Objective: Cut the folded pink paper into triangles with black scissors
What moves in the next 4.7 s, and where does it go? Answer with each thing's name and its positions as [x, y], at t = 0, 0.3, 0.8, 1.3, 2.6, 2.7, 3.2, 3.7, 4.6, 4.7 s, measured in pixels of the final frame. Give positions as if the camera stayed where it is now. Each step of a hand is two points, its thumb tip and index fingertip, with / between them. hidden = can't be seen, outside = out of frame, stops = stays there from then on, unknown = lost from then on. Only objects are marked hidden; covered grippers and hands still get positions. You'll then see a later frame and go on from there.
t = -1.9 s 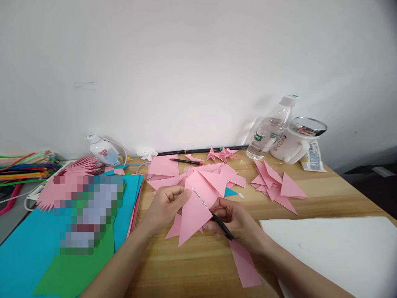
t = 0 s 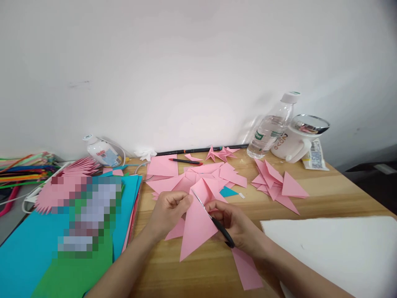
black-handled scissors: [215, 221] [215, 222] [215, 222] [215, 222] [211, 231] [211, 229] [209, 230] [215, 256] [228, 192] [225, 192]
folded pink paper triangle: [197, 225] [197, 226] [199, 228] [199, 229] [229, 206] [242, 202] [272, 197] stops
folded pink paper piece: hidden hidden hidden hidden hidden hidden hidden [211, 195] [198, 182] [200, 183]
left hand: [194, 197]/[184, 214] [192, 194]/[182, 212] [192, 196]/[183, 215] [191, 197]/[184, 215] [232, 182]/[228, 192] [244, 178]/[242, 188] [210, 168]/[212, 167] [204, 201]/[207, 188] [194, 183]/[189, 188] [197, 184]/[192, 189]
right hand: [206, 242]/[207, 220] [206, 241]/[206, 221] [205, 244]/[205, 221] [209, 244]/[207, 222] [206, 242]/[205, 237] [205, 243]/[203, 235] [208, 255]/[204, 237] [224, 290]/[205, 264] [213, 200]/[220, 184] [212, 201]/[218, 187]

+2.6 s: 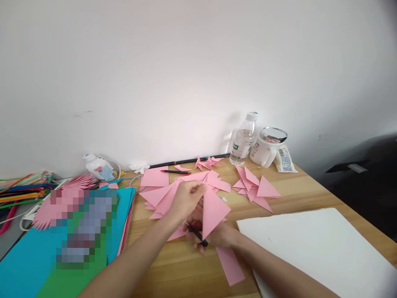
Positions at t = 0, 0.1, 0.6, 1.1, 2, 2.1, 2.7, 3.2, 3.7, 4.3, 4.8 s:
black-handled scissors: [195, 233] [194, 231] [193, 231] [196, 253] [208, 197] [206, 197] [208, 198] [208, 198] [213, 194] [208, 197] [192, 220]
folded pink paper triangle: [213, 210] [224, 206] [248, 200] stops
folded pink paper piece: hidden hidden hidden [198, 201] [183, 190] [185, 191] [187, 190] [188, 189] [189, 187] [181, 189] [159, 179]
left hand: [209, 187]/[205, 197] [218, 184]/[216, 192] [193, 177]/[195, 177] [191, 208]/[194, 196] [179, 191]/[176, 196] [182, 192]/[179, 196] [125, 227]/[137, 217] [124, 227]/[138, 224] [182, 190]/[179, 197] [190, 200]/[189, 206] [171, 188]/[174, 193]
right hand: [190, 243]/[189, 238] [189, 243]/[188, 236] [190, 252]/[189, 238] [200, 279]/[188, 262] [196, 204]/[202, 191] [195, 205]/[201, 193] [197, 205]/[202, 194] [198, 204]/[204, 194] [201, 198]/[208, 190] [197, 204]/[203, 192] [185, 234]/[182, 219]

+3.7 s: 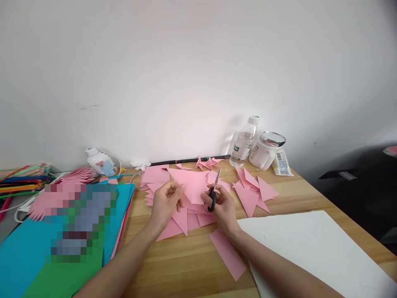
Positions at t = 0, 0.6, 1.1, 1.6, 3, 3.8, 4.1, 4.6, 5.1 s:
black-handled scissors: [214, 192] [209, 195] [194, 215] [195, 215] stops
folded pink paper piece: [191, 184] [183, 186] [162, 175] [166, 177] [172, 179] stops
left hand: [185, 186]/[181, 193] [191, 197]/[190, 203] [173, 184]/[176, 189] [178, 187]/[178, 190] [183, 191]/[182, 204] stops
right hand: [203, 194]/[209, 188] [198, 201]/[204, 189] [187, 229]/[183, 215] [188, 225]/[185, 213] [189, 227]/[185, 214] [189, 226]/[189, 217] [188, 224]/[189, 218] [187, 225]/[190, 220] [188, 224]/[189, 216]

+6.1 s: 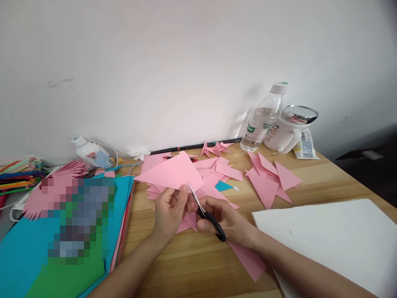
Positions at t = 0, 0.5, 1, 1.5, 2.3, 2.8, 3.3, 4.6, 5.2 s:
folded pink paper piece: [174, 173] [174, 172] [174, 174] [177, 176] [177, 178] [177, 179] [178, 179] hidden [183, 181]
left hand: [189, 188]/[189, 200] [188, 188]/[190, 200] [189, 187]/[189, 201] [186, 186]/[188, 206] [188, 188]/[189, 208] [188, 188]/[189, 208] [183, 185]/[186, 207] unknown

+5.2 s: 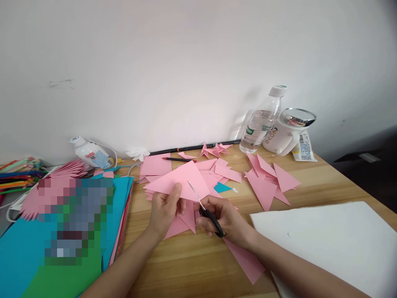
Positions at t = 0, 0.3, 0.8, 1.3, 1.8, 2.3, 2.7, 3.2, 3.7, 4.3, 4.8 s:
folded pink paper piece: [182, 182] [184, 183] [187, 186] [187, 186] [187, 186] [187, 186] [186, 186] [189, 190] stops
left hand: [182, 185]/[184, 209] [184, 186]/[184, 204] [186, 188]/[187, 212] [186, 188]/[187, 213] [186, 189]/[187, 211] [187, 189]/[187, 213] [184, 188]/[185, 203] [189, 190]/[192, 218] [193, 192]/[193, 223] stops
right hand: [195, 225]/[202, 216] [196, 228]/[202, 214] [198, 226]/[197, 211] [198, 226]/[200, 214] [196, 224]/[199, 214] [197, 223]/[200, 214] [197, 225]/[201, 215] [197, 225]/[197, 212] [199, 222]/[197, 207] stops

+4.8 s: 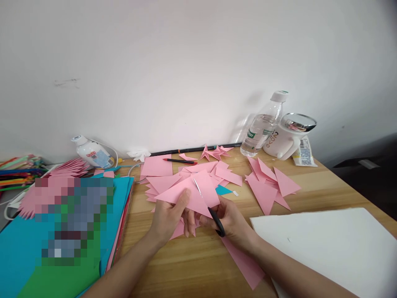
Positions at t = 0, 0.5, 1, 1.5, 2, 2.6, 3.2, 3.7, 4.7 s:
left hand: [192, 193]/[193, 224] [194, 194]/[195, 225] [195, 196]/[195, 225] [195, 195]/[195, 225] [195, 196]/[195, 225] [192, 193]/[194, 225] [194, 194]/[195, 227] [193, 195]/[195, 226] [188, 189]/[189, 216]
right hand: [200, 222]/[197, 207] [198, 222]/[196, 209] [198, 222]/[199, 203] [199, 222]/[198, 204] [198, 224]/[201, 202] [201, 224]/[199, 206] [198, 222]/[197, 204] [199, 223]/[199, 206] [203, 211]/[204, 207]

